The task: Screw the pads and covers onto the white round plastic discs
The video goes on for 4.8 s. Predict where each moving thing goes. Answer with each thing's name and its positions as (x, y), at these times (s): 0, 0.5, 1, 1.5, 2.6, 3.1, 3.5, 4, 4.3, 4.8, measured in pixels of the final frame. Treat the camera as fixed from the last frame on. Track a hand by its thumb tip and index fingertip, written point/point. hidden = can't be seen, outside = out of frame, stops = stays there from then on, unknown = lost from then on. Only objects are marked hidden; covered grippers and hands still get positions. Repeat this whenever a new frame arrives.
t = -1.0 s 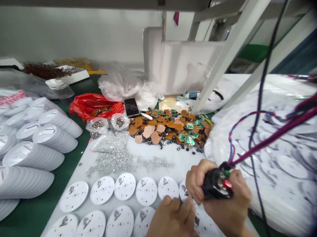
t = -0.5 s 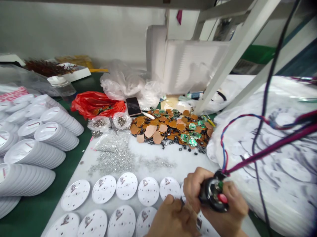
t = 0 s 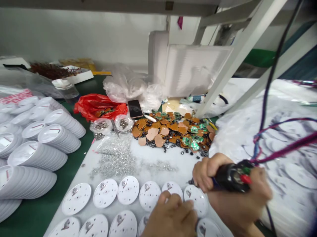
black corded electric screwdriver: (224, 178) (201, 167) (217, 176) (207, 186) (189, 163) (208, 173) (209, 178) (209, 188) (193, 182) (178, 185)
left hand: (195, 221)/(190, 210) (168, 184)/(172, 182) (177, 193)/(173, 194) (175, 205)/(176, 201) (175, 205)/(175, 203) (172, 188)/(173, 184) (168, 191)/(171, 194) (169, 196)/(172, 201) (180, 222)/(173, 205) (178, 220)/(173, 208)
right hand: (264, 162)/(218, 178) (222, 148)/(192, 167) (256, 151)/(212, 178) (230, 170)/(198, 189) (209, 147)/(184, 163) (249, 153)/(204, 174) (242, 153)/(203, 180) (244, 164)/(202, 191) (218, 161)/(185, 185) (184, 171)/(166, 192)

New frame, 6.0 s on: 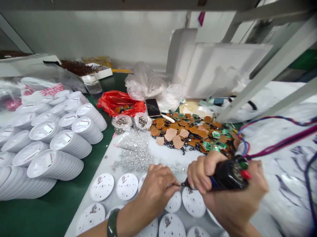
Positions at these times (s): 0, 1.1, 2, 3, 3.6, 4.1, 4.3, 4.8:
black corded electric screwdriver: (222, 176) (230, 188) (205, 191) (193, 168) (205, 168) (214, 170) (203, 175) (179, 180)
left hand: (179, 188)/(178, 189) (180, 196)/(180, 199) (173, 204)/(176, 202) (171, 207)/(176, 203) (176, 180)/(175, 182) (173, 183)/(175, 187) (172, 209)/(171, 201) (175, 214)/(170, 205)
right hand: (259, 156)/(214, 178) (276, 165)/(224, 190) (222, 173)/(191, 194) (213, 150)/(186, 166) (234, 146)/(197, 168) (249, 148)/(206, 172) (231, 153)/(195, 178) (193, 161)/(168, 183)

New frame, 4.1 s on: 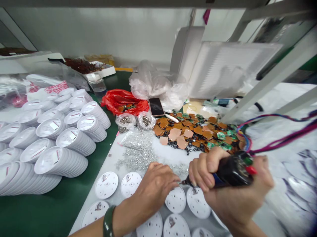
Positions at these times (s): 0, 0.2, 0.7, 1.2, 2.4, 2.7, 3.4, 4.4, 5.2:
black corded electric screwdriver: (225, 172) (214, 177) (187, 181) (174, 187) (181, 158) (188, 160) (172, 176) (181, 160) (190, 166)
left hand: (178, 183)/(180, 188) (178, 209)/(176, 202) (180, 214)/(174, 206) (180, 215)/(174, 206) (165, 176)/(164, 177) (161, 177)/(161, 183) (152, 199)/(159, 197) (152, 197)/(159, 198) (165, 188)/(159, 187)
right hand: (264, 150)/(218, 174) (244, 156)/(205, 180) (202, 162)/(176, 184) (181, 174)/(162, 197) (203, 138)/(175, 160) (216, 136)/(183, 161) (189, 156)/(162, 180) (198, 142)/(174, 160) (222, 143)/(186, 168)

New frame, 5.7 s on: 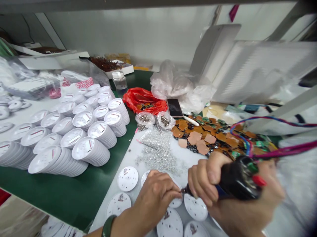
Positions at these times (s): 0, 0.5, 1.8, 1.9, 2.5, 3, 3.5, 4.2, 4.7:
black corded electric screwdriver: (231, 182) (187, 178) (183, 162) (175, 161) (180, 160) (176, 166) (171, 172) (165, 176) (165, 163)
left hand: (181, 191)/(180, 198) (180, 217)/(174, 199) (158, 191)/(155, 190) (154, 190)/(153, 192) (165, 175)/(162, 178) (160, 183)/(158, 189) (154, 188)/(157, 189) (152, 195)/(156, 194) (153, 196)/(156, 194)
right hand: (272, 158)/(219, 185) (206, 158)/(176, 181) (207, 142)/(175, 163) (193, 144)/(168, 163) (204, 138)/(173, 162) (200, 139)/(167, 171) (192, 148)/(162, 176) (175, 158)/(156, 184) (174, 149)/(157, 166)

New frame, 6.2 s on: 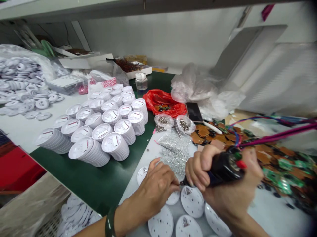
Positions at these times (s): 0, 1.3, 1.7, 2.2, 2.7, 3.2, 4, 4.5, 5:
black corded electric screwdriver: (218, 170) (171, 174) (172, 173) (171, 176) (162, 153) (163, 151) (170, 156) (175, 157) (164, 162)
left hand: (177, 185)/(176, 188) (174, 206)/(171, 200) (175, 205)/(171, 200) (176, 208)/(170, 202) (145, 176)/(153, 174) (155, 168)/(155, 170) (153, 173)/(153, 178) (154, 177)/(152, 179) (148, 189)/(156, 186)
right hand: (249, 144)/(212, 171) (177, 158)/(159, 179) (181, 158)/(163, 178) (178, 162)/(160, 182) (172, 139)/(154, 155) (182, 133)/(158, 153) (197, 131)/(164, 157) (203, 131)/(168, 160) (177, 145)/(155, 166)

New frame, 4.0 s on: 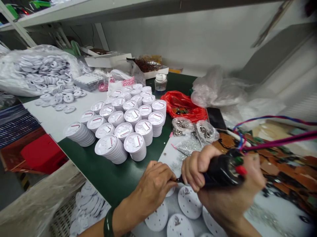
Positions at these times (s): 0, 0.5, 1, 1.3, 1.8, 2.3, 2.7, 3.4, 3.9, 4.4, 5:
black corded electric screwdriver: (217, 172) (224, 175) (201, 175) (192, 174) (210, 162) (202, 163) (208, 161) (213, 168) (182, 167) (165, 167) (169, 170)
left hand: (174, 180)/(174, 186) (175, 185)/(174, 187) (167, 196)/(175, 194) (166, 195)/(175, 193) (166, 197)/(174, 192) (167, 180)/(173, 179) (178, 175)/(174, 175) (175, 177)/(176, 181) (170, 210)/(169, 195) (170, 210)/(172, 194) (170, 207)/(172, 193)
right hand: (257, 149)/(209, 173) (268, 150)/(215, 176) (219, 159)/(188, 178) (203, 161)/(179, 177) (238, 146)/(201, 162) (227, 144)/(192, 162) (238, 141)/(199, 160) (253, 146)/(204, 168) (203, 146)/(174, 168) (176, 151)/(156, 171) (178, 156)/(157, 175)

